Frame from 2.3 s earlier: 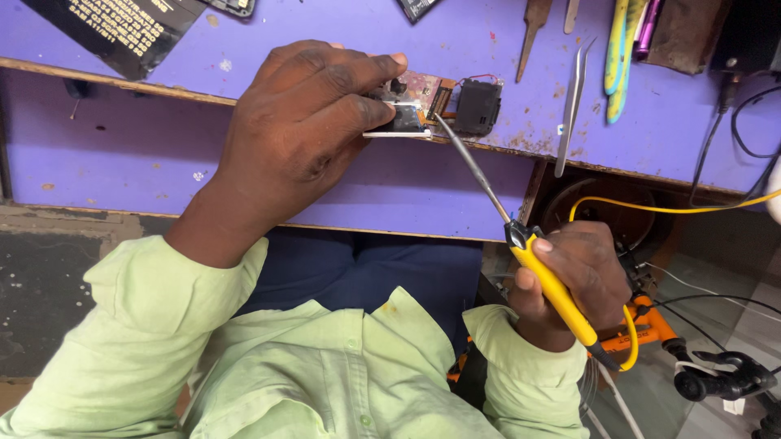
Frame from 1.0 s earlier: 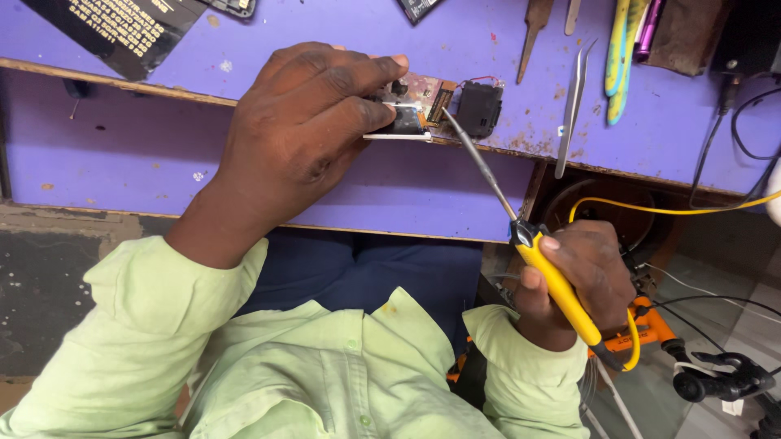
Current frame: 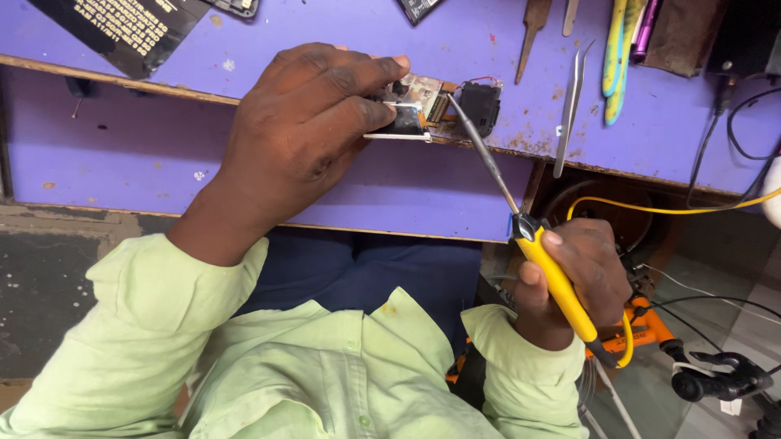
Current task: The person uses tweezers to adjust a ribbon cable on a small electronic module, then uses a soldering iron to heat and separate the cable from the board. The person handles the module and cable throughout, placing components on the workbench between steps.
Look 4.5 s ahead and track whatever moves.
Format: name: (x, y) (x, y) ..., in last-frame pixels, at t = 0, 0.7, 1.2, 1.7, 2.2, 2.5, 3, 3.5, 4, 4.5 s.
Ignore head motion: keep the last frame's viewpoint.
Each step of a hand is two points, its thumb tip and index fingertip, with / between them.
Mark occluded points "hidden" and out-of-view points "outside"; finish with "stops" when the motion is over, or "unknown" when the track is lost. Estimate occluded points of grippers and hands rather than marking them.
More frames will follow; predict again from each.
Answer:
yellow-handled soldering iron: (535, 251) (532, 256) (526, 253) (519, 229) (520, 223) (521, 224) (524, 224) (519, 227) stops
phone circuit board with attached black speaker: (430, 100) (430, 97) (427, 93) (433, 65) stops
small LCD screen with orange ribbon cable: (399, 121) (401, 118) (400, 116) (412, 115) stops
left hand: (375, 128)/(379, 114) (368, 130)/(375, 116) (357, 130)/(377, 110) (370, 116)/(384, 106) (374, 117)/(389, 107) stops
right hand: (524, 267)/(549, 239) (519, 267)/(543, 244) (524, 273)/(546, 243) (518, 248)/(539, 218) (518, 238)/(536, 205) (518, 237)/(535, 207) (523, 240)/(543, 207) (517, 242)/(533, 214) (512, 237)/(530, 210) (511, 236)/(530, 210)

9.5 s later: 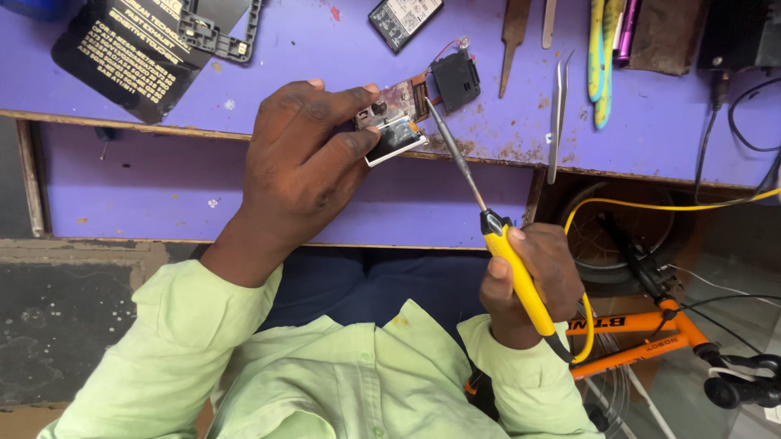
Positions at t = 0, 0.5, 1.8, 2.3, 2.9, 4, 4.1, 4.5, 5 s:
yellow-handled soldering iron: (500, 246) (499, 248) (521, 255) (526, 256) (538, 259) (520, 270) (525, 267) (520, 273) (508, 275)
phone circuit board with attached black speaker: (409, 99) (408, 99) (416, 97) (412, 95) (407, 82) stops
small LCD screen with orange ribbon cable: (393, 139) (393, 138) (404, 136) (398, 137) (381, 107) (382, 144) (381, 144) (373, 145) (370, 145)
left hand: (364, 143)/(366, 135) (364, 143)/(366, 135) (372, 149)/(385, 134) (368, 146)/(377, 133) (364, 122)/(368, 99) (388, 159)/(419, 134) (379, 166)/(408, 135) (368, 163)/(388, 138) (382, 184)/(378, 150)
right hand: (497, 257)/(515, 234) (494, 257)/(513, 236) (517, 256)/(535, 243) (520, 260)/(540, 247) (532, 273)/(552, 246) (517, 291)/(538, 258) (515, 284)/(545, 254) (518, 290)/(532, 257) (513, 280)/(528, 261)

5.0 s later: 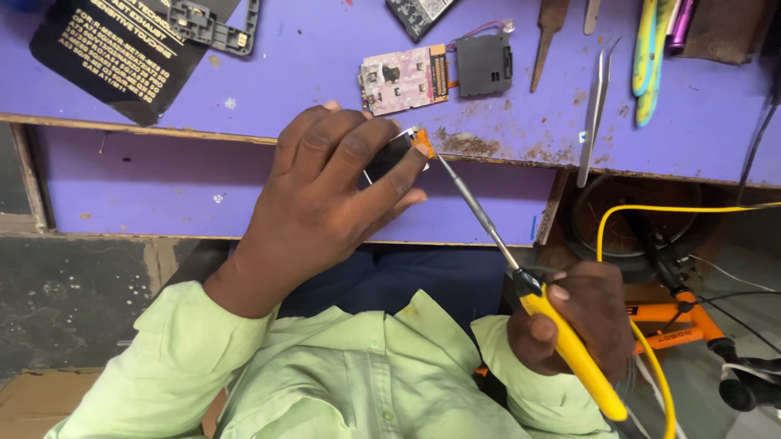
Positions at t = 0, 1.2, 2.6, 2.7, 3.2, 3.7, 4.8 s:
yellow-handled soldering iron: (541, 307) (553, 295) (549, 298) (551, 298) (546, 295) (554, 292) (548, 287)
left hand: (406, 201)/(403, 164) (413, 181)/(415, 146) stops
right hand: (547, 316)/(563, 291) (572, 298)/(578, 276) (568, 297)/(576, 277) (572, 293)/(578, 274) (562, 290)/(573, 272) (572, 294)/(580, 275) (564, 294)/(579, 271)

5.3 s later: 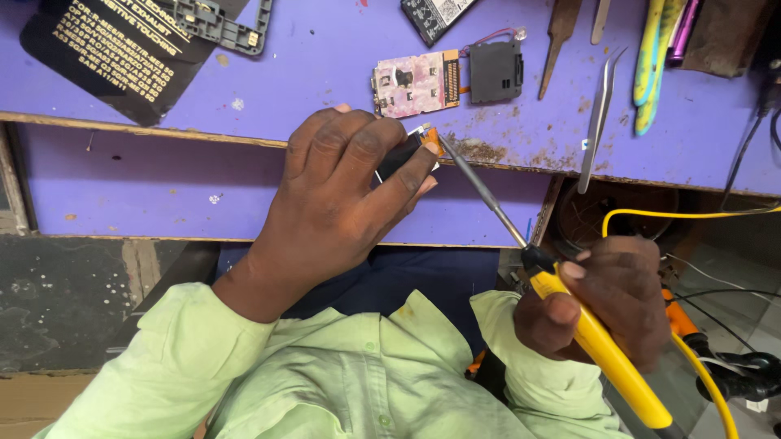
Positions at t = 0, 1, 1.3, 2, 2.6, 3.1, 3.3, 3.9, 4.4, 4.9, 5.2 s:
yellow-handled soldering iron: (553, 290) (551, 287) (559, 286) (557, 283) (549, 289) (573, 298) (566, 307) (541, 315) (541, 320) (534, 312) (538, 312)
small LCD screen with orange ribbon cable: (404, 156) (405, 157) (405, 157) (404, 156) (401, 157) (406, 168) (417, 186) (393, 187) stops
left hand: (424, 190)/(426, 151) (425, 188)/(426, 151) (424, 188)/(426, 151) (423, 186)/(425, 150) (422, 188)/(422, 149) (424, 202)/(418, 159) (417, 185)/(405, 173) (387, 158)/(379, 142) stops
right hand: (568, 297)/(576, 273) (562, 299)/(575, 269) (566, 299)/(581, 269) (566, 300)/(580, 268) (556, 303)/(569, 274) (580, 315)/(598, 281) (575, 327)/(588, 290) (555, 315)/(564, 300) (555, 322)/(564, 302) (547, 314)/(558, 292) (550, 313)/(562, 293)

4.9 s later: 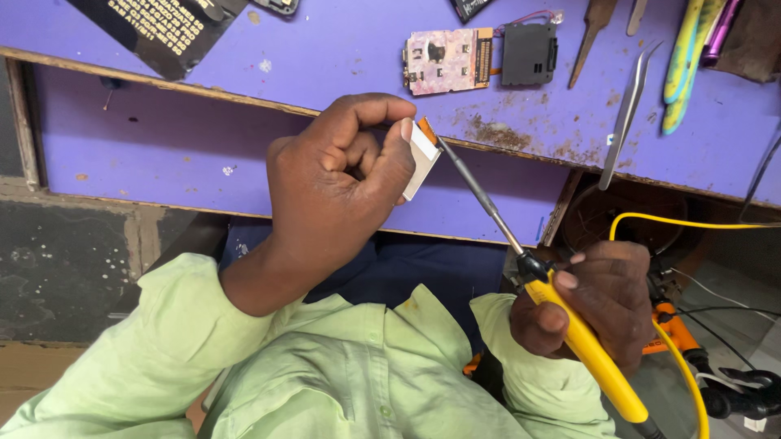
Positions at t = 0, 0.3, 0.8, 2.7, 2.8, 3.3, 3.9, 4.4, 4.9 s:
yellow-handled soldering iron: (547, 298) (551, 298) (562, 303) (660, 276) (668, 261) (703, 196) outside (746, 145) (693, 196)
phone circuit board with attached black speaker: (475, 60) (475, 60) (475, 60) (475, 60) (475, 60) (490, 46) stops
left hand: (406, 130)/(406, 111) (404, 130)/(404, 110) (405, 130)/(404, 110) outside outside (470, 116)/(492, 18) (451, 109)/(467, 25) (454, 110)/(467, 23) (458, 114)/(468, 10)
right hand: (561, 298)/(572, 279) (564, 298)/(577, 280) (578, 314)/(588, 289) (693, 296)/(672, 260) (706, 279)/(673, 244) (701, 202)/(732, 177) outside (774, 136)/(764, 130) (718, 199)/(719, 176)

